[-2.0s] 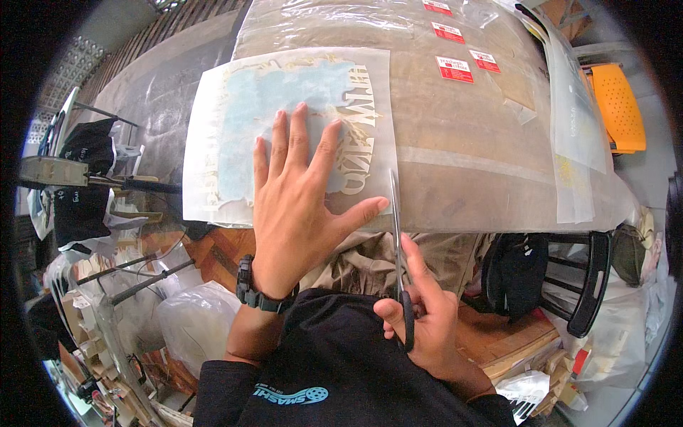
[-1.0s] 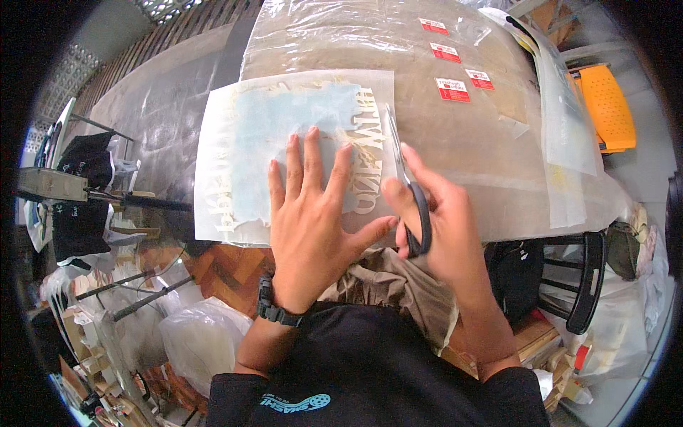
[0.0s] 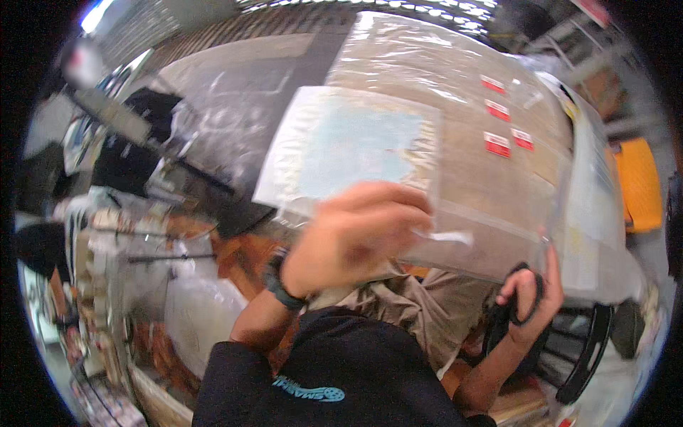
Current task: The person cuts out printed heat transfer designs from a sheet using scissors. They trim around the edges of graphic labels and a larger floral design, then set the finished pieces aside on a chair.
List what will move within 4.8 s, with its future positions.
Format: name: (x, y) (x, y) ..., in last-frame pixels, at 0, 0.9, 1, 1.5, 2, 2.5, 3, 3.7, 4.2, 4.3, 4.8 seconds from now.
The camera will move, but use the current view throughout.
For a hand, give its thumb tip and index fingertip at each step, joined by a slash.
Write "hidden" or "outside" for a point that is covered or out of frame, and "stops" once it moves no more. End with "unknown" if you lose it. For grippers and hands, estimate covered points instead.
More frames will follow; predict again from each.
black-handled scissors: (542, 246) (483, 280) (476, 291) (468, 287) (420, 321) (415, 307) (413, 307) (423, 288) (435, 260) (436, 256) (443, 212)
"One With Predators" transfer sheet: (352, 152) (352, 152) (358, 162) (353, 180) (370, 162) (368, 173) stops
left hand: (411, 238)/(420, 229) (221, 194)/(231, 181) (317, 161)/(349, 160) (345, 169)/(338, 140) (400, 204)/(392, 150) (411, 229)/(393, 177) (415, 241)/(396, 176) (418, 247)/(395, 175) stops
right hand: (522, 269)/(542, 232) (445, 304)/(467, 280) (433, 322)/(455, 299) (431, 314)/(452, 288) (407, 363)/(401, 339) (387, 333)/(399, 311) (381, 332)/(399, 319) (396, 304)/(433, 266) (409, 273)/(442, 241) (413, 264)/(442, 236) (428, 211)/(445, 200)

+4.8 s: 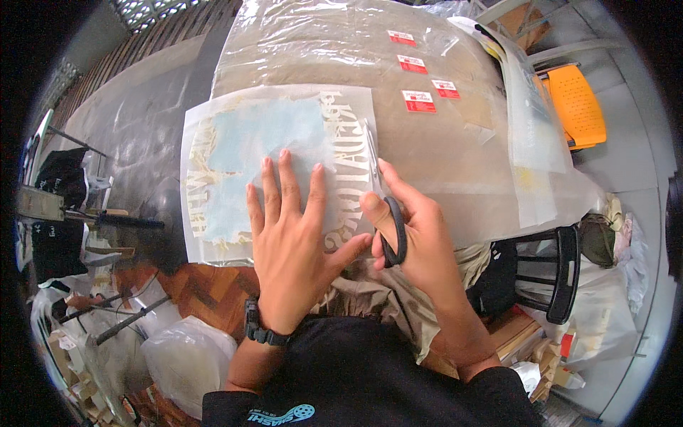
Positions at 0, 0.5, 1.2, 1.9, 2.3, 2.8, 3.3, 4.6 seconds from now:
black-handled scissors: (378, 190) (441, 130) (478, 168) (478, 199) (411, 272) (388, 299) (376, 292) (376, 249)
"One With Predators" transfer sheet: (280, 173) (273, 162) (222, 187) (222, 187) (265, 135) (284, 137) hidden (287, 162)
thin film offcut strip: hidden (371, 166) (253, 239) (236, 205) hidden hidden hidden hidden
left hand: (358, 236)/(314, 167) (346, 238)/(311, 162) (207, 251)/(206, 244) (142, 313)/(130, 308) (305, 189)/(299, 168) (334, 192)/(313, 139) unknown
right hand: (362, 198)/(376, 173) (420, 147)/(428, 122) (470, 177)/(458, 158) (475, 177)/(476, 157) (399, 324)/(403, 292) (386, 339)/(373, 317) (363, 323)/(361, 308) (354, 275)/(380, 223)

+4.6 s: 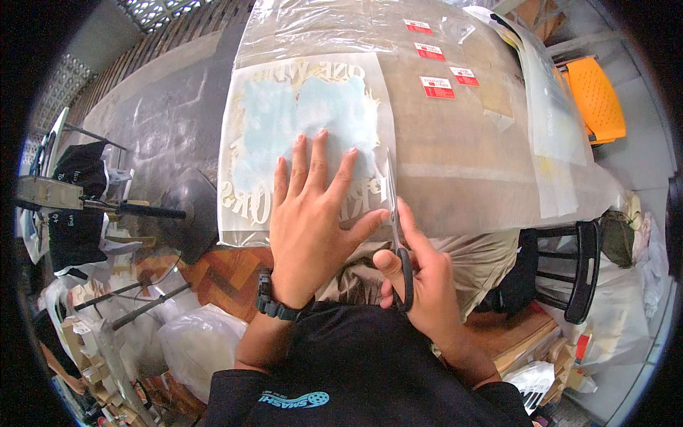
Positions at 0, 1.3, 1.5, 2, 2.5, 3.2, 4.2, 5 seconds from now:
black-handled scissors: (395, 233) (395, 169) (395, 160) (423, 62) (381, 193) (556, 202) (409, 275) (404, 264)
"One With Predators" transfer sheet: (305, 144) (300, 137) (301, 135) (303, 129) (292, 136) (295, 156) (302, 134) (302, 137)
thin film offcut strip: hidden hidden hidden (382, 100) (382, 100) (181, 254) hidden hidden
right hand: (371, 257)/(399, 207) (377, 170)/(395, 151) (376, 161)/(394, 145) (389, 43)/(408, 44) (414, 211)/(390, 160) (529, 216)/(525, 180) (401, 313)/(395, 298) (394, 294)/(388, 285)

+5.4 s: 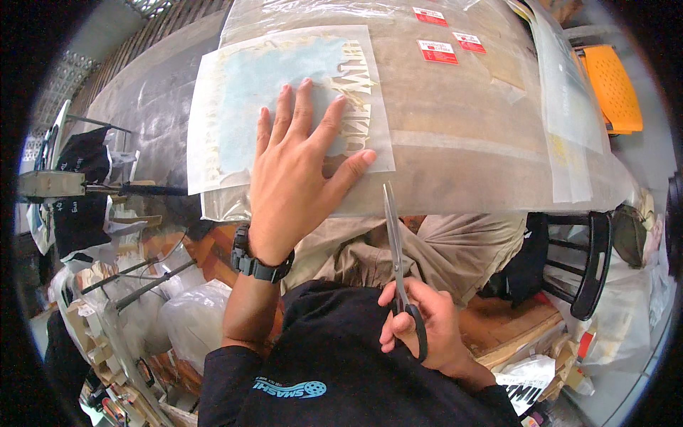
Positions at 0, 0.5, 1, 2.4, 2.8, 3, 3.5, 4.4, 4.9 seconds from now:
black-handled scissors: (398, 275) (396, 235) (396, 234) (398, 229) (408, 275) (407, 287) (392, 256) stops
"One With Predators" transfer sheet: (288, 107) (288, 105) (289, 107) (287, 106) (295, 121) (292, 129) (291, 130) (289, 138) (298, 147)
left hand: (369, 157)/(338, 100) (371, 158)/(338, 100) (374, 164)/(336, 100) (376, 167)/(337, 98) (370, 208)/(367, 168) (363, 205)/(364, 188) (358, 215)/(365, 203) (359, 224)/(367, 213) (364, 238)/(371, 229)
right hand: (378, 319)/(384, 300) (383, 267)/(379, 251) (371, 269)/(379, 258) (370, 262)/(403, 196) (393, 319)/(389, 292) (388, 337)/(386, 311) (367, 298)/(376, 277) (360, 300)/(374, 281) (365, 290)/(377, 276)

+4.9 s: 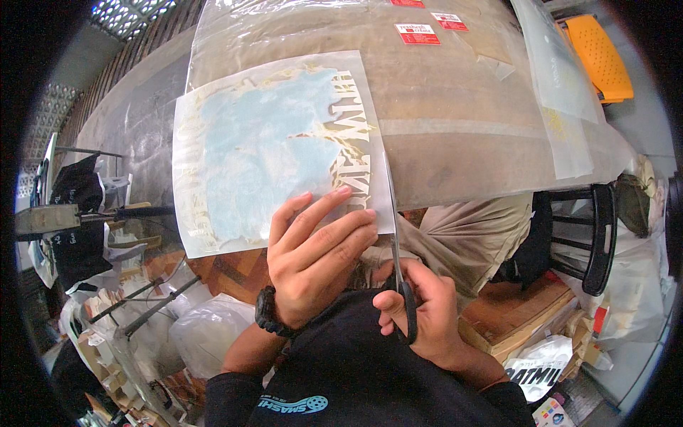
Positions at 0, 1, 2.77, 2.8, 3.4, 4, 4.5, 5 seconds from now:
black-handled scissors: (397, 256) (401, 239) (501, 192) (510, 198) (401, 116) (424, 102) stops
"One With Predators" transfer sheet: (280, 152) (282, 159) (260, 123) (263, 124) (141, 37) hidden hidden (649, 253)
left hand: (360, 239)/(366, 230) (367, 253)/(370, 243) (327, 231)/(319, 173) (321, 233)/(314, 174) unknown
right hand: (366, 295)/(379, 277) (377, 269)/(380, 258) (492, 217)/(468, 182) (508, 223)/(489, 177) (439, 155)/(409, 115) unknown

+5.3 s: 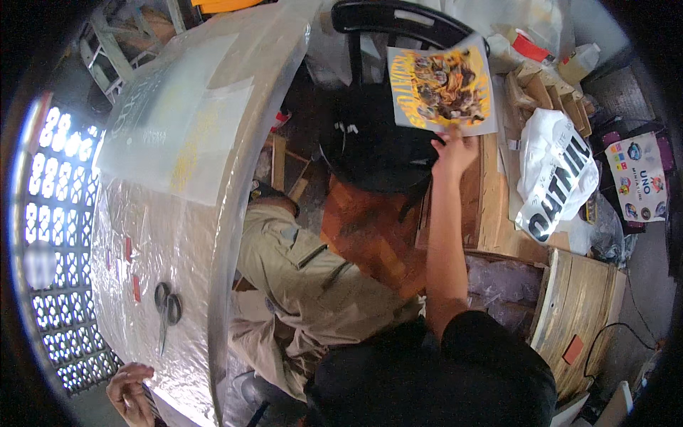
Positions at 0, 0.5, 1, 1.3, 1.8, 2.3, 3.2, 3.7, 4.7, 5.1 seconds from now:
"One With Predators" transfer sheet: (444, 88) (397, 119) (415, 113) (407, 119) (392, 122) stops
large translucent sheet with white lettering: (155, 107) (155, 107) (155, 107) (155, 107) (155, 107) (134, 119) (120, 366) (100, 423) (136, 402) (138, 386)
folded black shirt: hidden hidden (155, 92) (155, 92) (155, 92) (155, 92) (155, 92) (155, 76) (438, 14) (389, 52)
left hand: (131, 395)/(131, 374) (145, 406)/(157, 386) (158, 365)/(155, 357) (139, 335)/(133, 325) (132, 322)/(125, 311) (175, 398)/(172, 394) (90, 386)/(81, 378) (83, 300)/(76, 289) (167, 339)/(160, 318) (179, 348)/(172, 327)
right hand: (452, 124)/(456, 123) (412, 143)/(422, 149) (444, 121)/(458, 129) (438, 99)/(448, 92) (159, 114)/(167, 85) (142, 156)/(149, 142) unknown

